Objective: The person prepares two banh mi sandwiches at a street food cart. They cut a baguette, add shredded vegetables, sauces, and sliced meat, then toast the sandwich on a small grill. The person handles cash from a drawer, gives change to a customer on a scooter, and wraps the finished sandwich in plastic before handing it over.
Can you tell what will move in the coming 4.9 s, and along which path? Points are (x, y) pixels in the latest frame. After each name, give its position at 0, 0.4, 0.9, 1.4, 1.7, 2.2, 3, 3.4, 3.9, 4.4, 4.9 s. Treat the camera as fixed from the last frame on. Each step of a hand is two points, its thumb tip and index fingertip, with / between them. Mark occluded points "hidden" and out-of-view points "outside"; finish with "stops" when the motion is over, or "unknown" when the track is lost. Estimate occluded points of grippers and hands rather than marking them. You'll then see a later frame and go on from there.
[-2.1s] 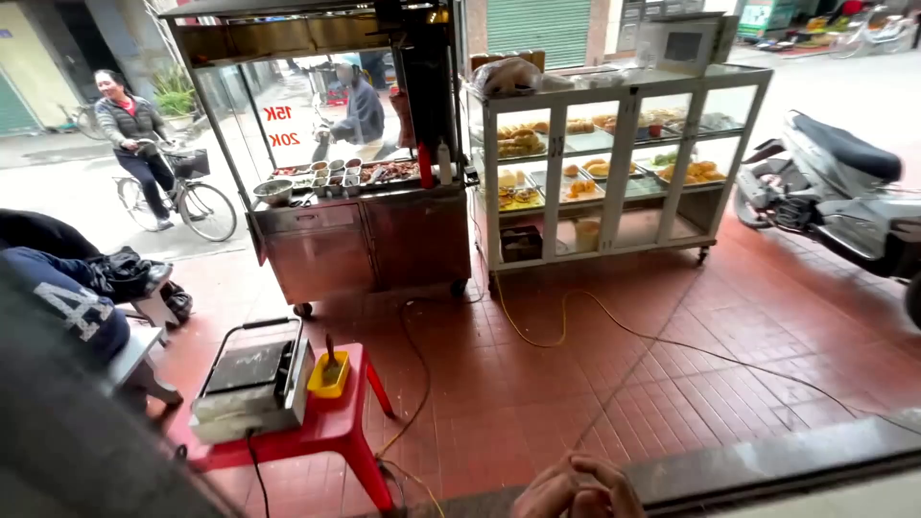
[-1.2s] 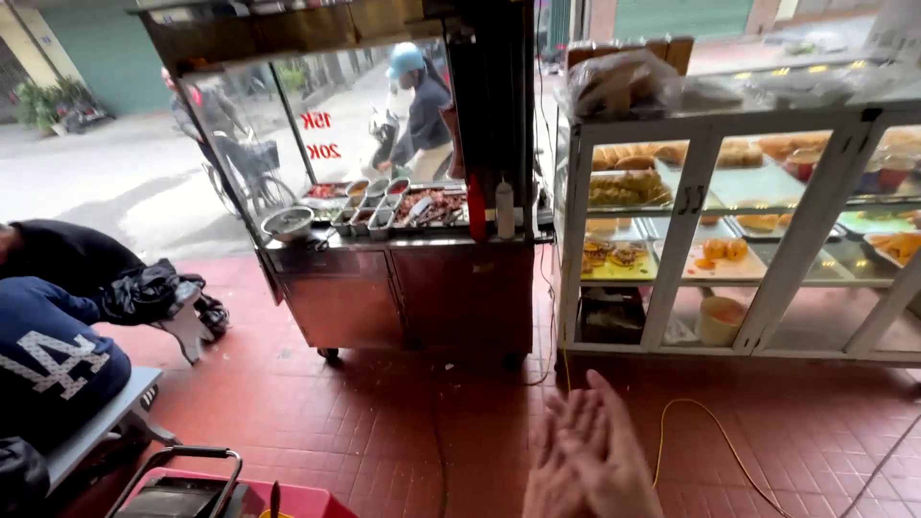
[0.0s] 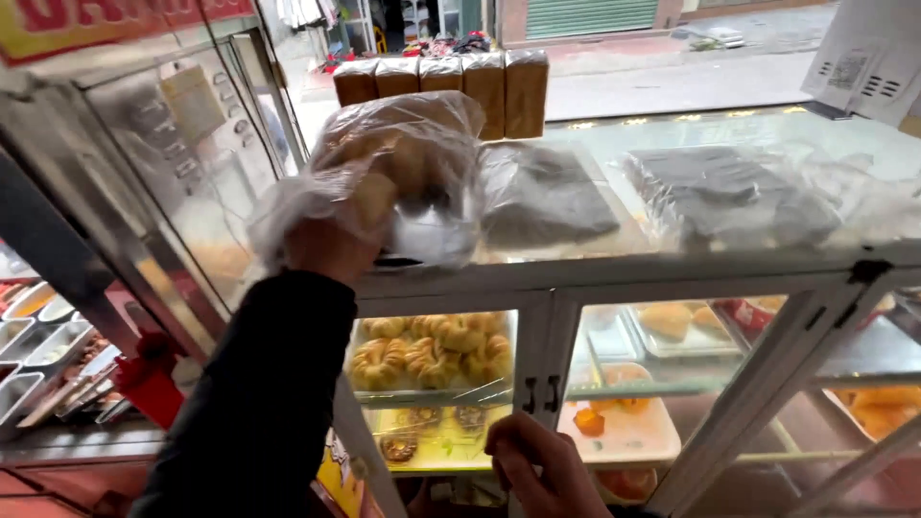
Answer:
baguette roll: (368, 204) (379, 215) outside outside outside outside outside outside outside outside outside
left hand: (389, 194)/(372, 203) (377, 282)/(346, 216) outside outside outside outside outside outside outside outside outside
right hand: (499, 437)/(490, 453) (468, 409)/(460, 422) outside outside outside outside outside outside outside outside outside

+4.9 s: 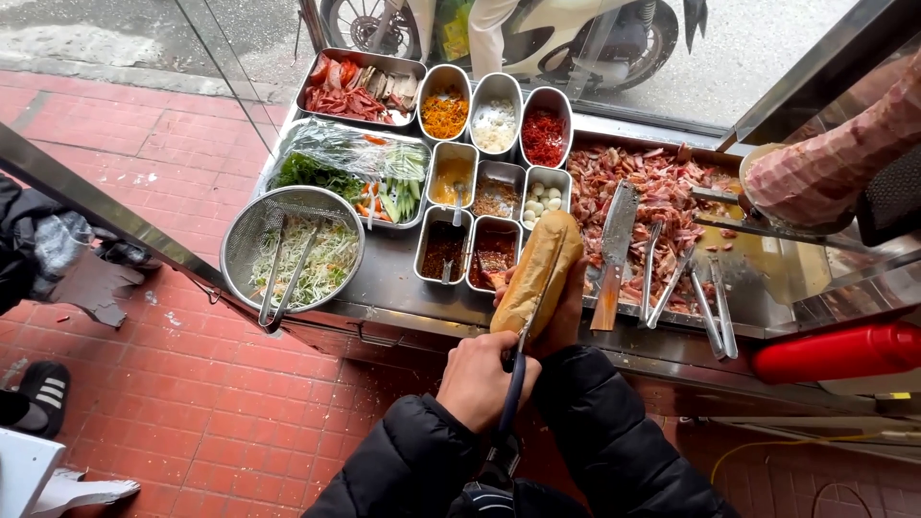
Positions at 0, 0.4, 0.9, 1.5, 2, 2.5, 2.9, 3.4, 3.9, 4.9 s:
baguette roll: (538, 276) (546, 282) (539, 295) (528, 333) (525, 342) (502, 361) (468, 340) (411, 333) (401, 312) (412, 234)
black-handled scissors: (520, 357) (516, 371) (522, 378) (504, 405) (365, 392) (395, 287) (370, 296) stops
long metal salad tongs: (283, 273) (283, 273) (283, 273) (283, 273) (283, 273) (283, 273) (283, 273) (283, 273) (283, 273) (280, 254)
left hand: (528, 364)/(508, 379) (523, 384)/(518, 393) (529, 374)/(511, 393) (521, 407)/(507, 436) (376, 420)/(374, 398) (420, 324)/(409, 295) (449, 375)/(446, 288) (377, 315)/(375, 280) (366, 294)/(365, 259) (281, 298)/(261, 260)
right hand: (586, 267)/(513, 269) (596, 268)/(533, 260) (586, 287)/(510, 291) (569, 296)/(523, 300) (590, 292)/(517, 298) (530, 311)/(507, 314) (463, 363)/(497, 286) (448, 349)/(461, 278) (410, 291)/(417, 285) (423, 208)/(439, 187)

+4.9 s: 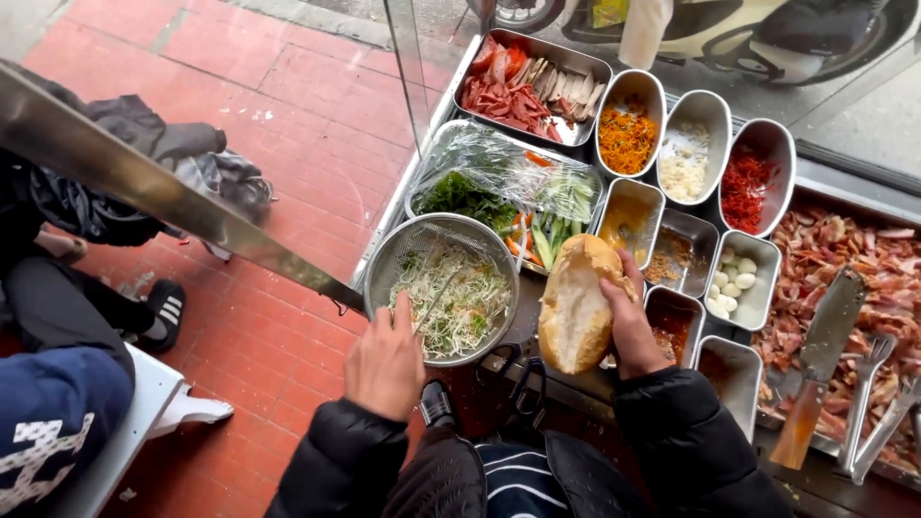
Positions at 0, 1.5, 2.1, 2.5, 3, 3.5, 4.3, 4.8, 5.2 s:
baguette roll: (578, 304) (517, 254) (533, 263) (514, 251) (470, 257) (480, 265) (693, 354) (763, 359) (718, 342)
long metal salad tongs: (429, 298) (405, 311) (419, 302) (380, 304) (405, 303) (427, 313) (433, 292) (434, 317) (434, 317)
metal sauce spoon: (605, 344) (605, 344) (605, 344) (605, 344) (605, 344) (605, 344) (605, 344) (607, 342) (587, 311)
left hand: (421, 345)/(405, 297) (383, 358)/(383, 309) (409, 340)/(400, 302) (355, 357)/(357, 310) (383, 347)/(385, 307) (416, 360)/(405, 305) (418, 327)/(410, 283) (611, 375)/(615, 347) (579, 317)/(579, 305)
right hand: (604, 282)/(620, 250) (528, 242)/(562, 204) (546, 249)/(581, 212) (521, 241)/(560, 202) (493, 249)/(520, 215) (497, 269)/(523, 231) (731, 366)/(727, 330) (809, 347)/(768, 337) (753, 331)/(734, 312)

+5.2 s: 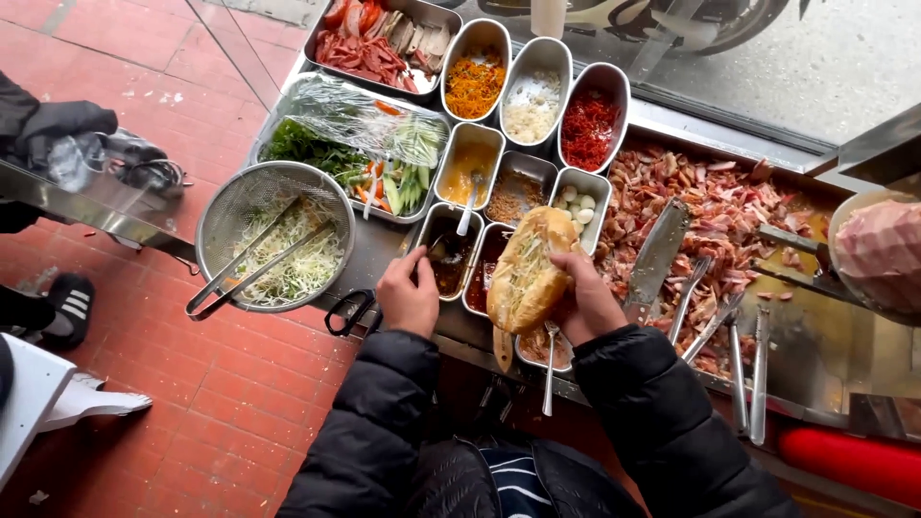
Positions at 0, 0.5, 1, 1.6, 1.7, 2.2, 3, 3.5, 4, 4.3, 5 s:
baguette roll: (532, 269) (518, 259) (499, 264) (547, 300) (566, 328) outside outside outside outside outside outside
metal sauce spoon: (430, 255) (417, 283) (474, 256) (420, 263) (420, 272) (421, 285) stops
red squeeze bottle: (855, 456) (855, 456) (855, 456) (855, 456) (855, 456) (855, 456) outside outside outside outside (920, 481)
left hand: (420, 260)/(423, 250) (385, 302)/(390, 290) (448, 279)/(456, 261) (395, 277)/(404, 265) (405, 286)/(402, 270) (768, 468)/(781, 493) outside outside outside (903, 504)/(811, 452) (813, 464)/(857, 489)
right hand: (551, 252)/(553, 241) (533, 247)/(564, 229) (509, 259)/(542, 236) (582, 300)/(568, 282) (607, 333)/(585, 310) outside outside outside/(801, 507) outside outside outside

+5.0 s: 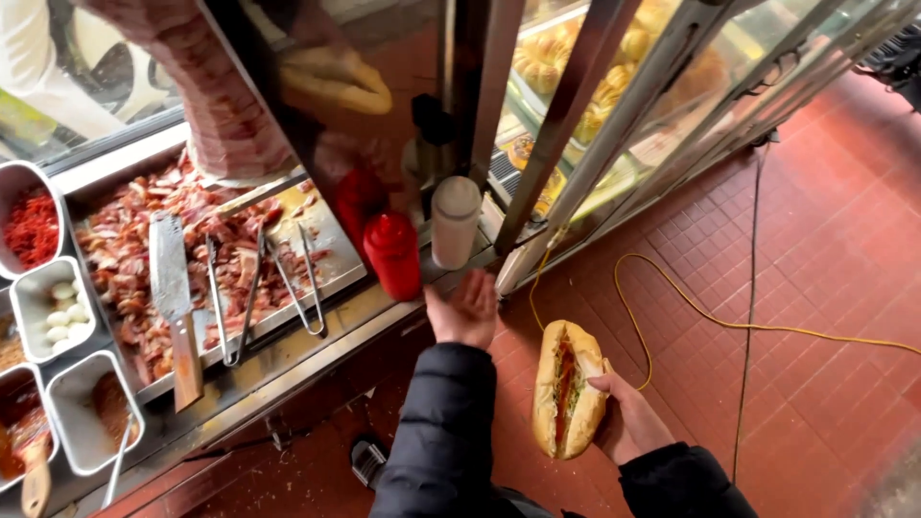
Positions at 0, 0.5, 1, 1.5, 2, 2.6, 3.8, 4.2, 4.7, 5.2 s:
baguette roll: (567, 388) (587, 401) (484, 383) (468, 401) (498, 406) (584, 387) (321, 348) (313, 303) (297, 280) (318, 316)
white squeeze bottle: (455, 222) (540, 320) (433, 346) (389, 325) (357, 359) (460, 222) (463, 213) stops
metal meat tongs: (299, 281) (299, 281) (299, 281) (299, 281) (299, 281) (299, 281) (203, 301) (253, 295) (198, 298) (209, 311)
left hand: (413, 287)/(463, 269) (525, 283)/(528, 275) (502, 366)/(435, 314) (450, 317)/(384, 284) (378, 318)/(323, 313) (430, 243)/(452, 230) (195, 340)/(199, 315) (236, 327)/(241, 315) (191, 342)/(200, 310) (199, 355)/(195, 309)
right hand: (588, 377)/(567, 356) (605, 385)/(585, 355) (489, 357)/(480, 339) (473, 379)/(469, 354) (503, 387)/(493, 362) (604, 378)/(587, 361) (326, 321)/(334, 322) (304, 282)/(327, 275) (295, 265)/(320, 252) (322, 300)/(325, 283)

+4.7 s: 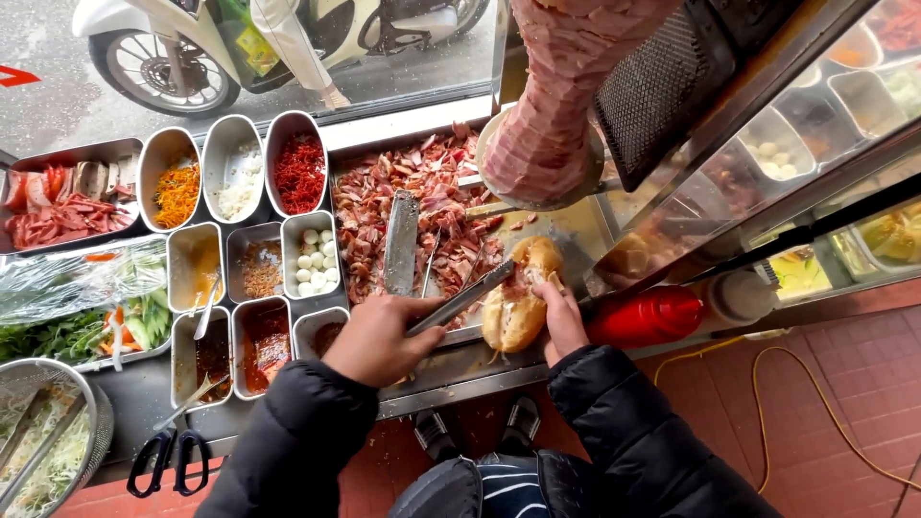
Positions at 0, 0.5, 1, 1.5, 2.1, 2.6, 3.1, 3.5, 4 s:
baguette roll: (520, 295) (540, 342) (540, 340) (514, 290) (523, 317) (535, 337) (523, 303) (513, 308) (554, 347)
metal meat tongs: (463, 298) (457, 304) (478, 286) (461, 323) (470, 350) (470, 281) (485, 317) (489, 324) (491, 274)
left hand: (446, 336)/(450, 304) (436, 344)/(440, 298) (453, 323)/(458, 292) (434, 362)/(435, 317) (444, 397)/(447, 345) (457, 327)/(459, 295) (449, 364)/(459, 322) (454, 376)/(462, 334) (493, 319)/(475, 277)
right hand: (530, 284)/(542, 273) (558, 332)/(548, 309) (558, 326)/(556, 313) (536, 296)/(525, 270) (547, 322)/(534, 296) (554, 333)/(549, 317) (540, 311)/(536, 278) (538, 311)/(526, 288) (608, 328)/(539, 314)

